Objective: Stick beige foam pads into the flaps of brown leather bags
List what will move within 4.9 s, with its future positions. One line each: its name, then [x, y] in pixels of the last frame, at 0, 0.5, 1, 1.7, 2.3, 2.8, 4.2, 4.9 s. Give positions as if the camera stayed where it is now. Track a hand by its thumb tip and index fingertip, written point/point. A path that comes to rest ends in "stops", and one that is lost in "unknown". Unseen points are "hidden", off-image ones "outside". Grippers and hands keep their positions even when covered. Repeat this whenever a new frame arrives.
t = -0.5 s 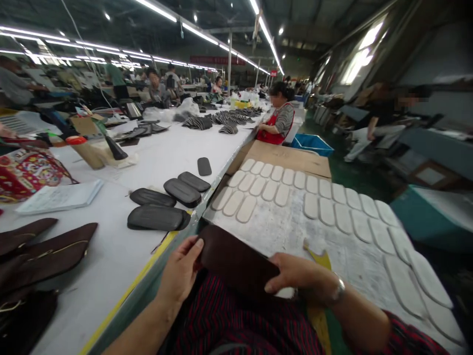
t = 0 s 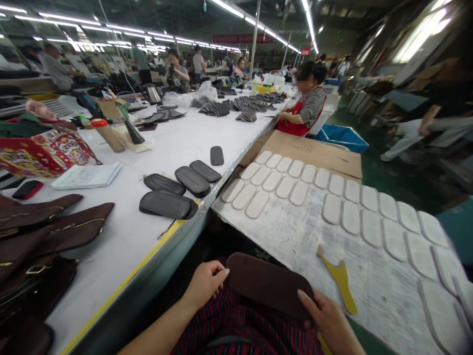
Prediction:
oval brown leather panel: [268, 284] [267, 280] [266, 279] [268, 278] [268, 277] [271, 280] [263, 275] [249, 268]
left hand: [228, 269]/[225, 279] [230, 266]/[225, 274] [232, 266]/[226, 274] [232, 265]/[225, 276] [234, 266]/[226, 276] [236, 268]/[229, 265] [241, 276]/[230, 245] [239, 285]/[230, 256]
right hand: [298, 290]/[296, 303] [295, 287]/[294, 300] [295, 285]/[293, 297] [303, 290]/[312, 309] [307, 292]/[311, 309] [307, 292]/[311, 311] [285, 279]/[287, 271] [247, 282]/[255, 252]

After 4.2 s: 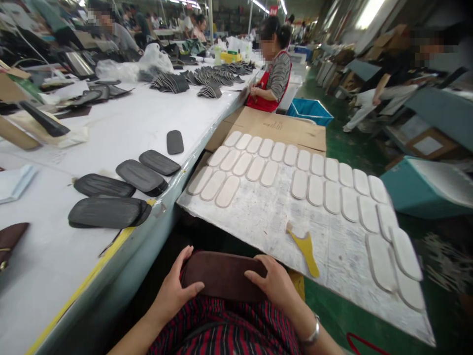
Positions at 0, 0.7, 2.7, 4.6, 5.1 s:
oval brown leather panel: [224, 275] [211, 271] [220, 278] hidden hidden
left hand: [201, 280]/[189, 247] [199, 291]/[193, 257] [186, 271]/[199, 260] unknown
right hand: [249, 272]/[253, 261] [207, 286]/[218, 249] [232, 324]/[246, 262] unknown

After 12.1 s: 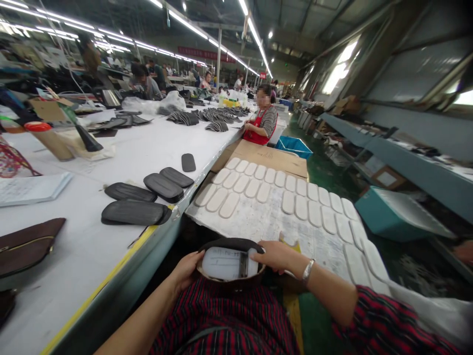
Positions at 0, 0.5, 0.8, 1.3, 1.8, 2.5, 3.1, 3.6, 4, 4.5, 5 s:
open-ended brown leather bag: [231, 271] [237, 267] [237, 264] [237, 269] stops
left hand: [208, 253]/[211, 254] [210, 251]/[214, 252] [217, 256]/[223, 246] [219, 254]/[222, 249] [206, 262]/[208, 268] [209, 265]/[212, 262] [205, 255]/[204, 263] [203, 254]/[198, 266] [203, 257]/[199, 269] [202, 254]/[200, 264] [200, 254]/[199, 266]
right hand: [251, 258]/[257, 258] [260, 263]/[258, 260] [262, 269]/[261, 249] [254, 257]/[254, 262] [265, 281]/[262, 270] [260, 275]/[260, 276] [267, 270]/[267, 284] [274, 262]/[270, 274] [269, 269]/[269, 279] unknown

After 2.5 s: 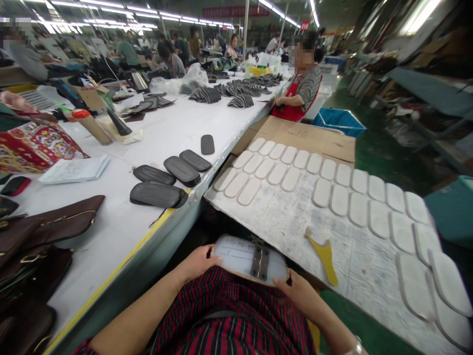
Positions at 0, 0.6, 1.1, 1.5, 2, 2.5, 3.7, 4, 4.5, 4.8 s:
left hand: [219, 257]/[223, 252] [216, 245]/[215, 253] [215, 244]/[209, 254] [214, 246]/[209, 257] [213, 243]/[211, 253] [211, 243]/[209, 255] [220, 252]/[215, 258] [215, 244]/[212, 254] [223, 239]/[220, 236] [227, 236]/[229, 237]
right hand: [276, 276]/[276, 276] [285, 272]/[284, 286] [295, 264]/[289, 277] [288, 272]/[286, 283] unknown

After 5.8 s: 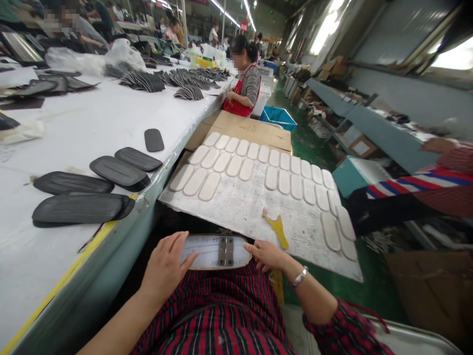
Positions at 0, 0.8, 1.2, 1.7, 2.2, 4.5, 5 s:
oval beige foam pad: [345, 223] [345, 223] [345, 223] [345, 223] [345, 223] hidden [362, 221]
left hand: [197, 254]/[191, 234] [238, 270]/[246, 259] [239, 269]/[246, 259] [235, 274]/[242, 261] [170, 250]/[169, 261] unknown
right hand: [245, 245]/[252, 255] [249, 242]/[252, 257] [239, 241]/[248, 245] [244, 243]/[253, 253] [246, 260]/[247, 263] unknown

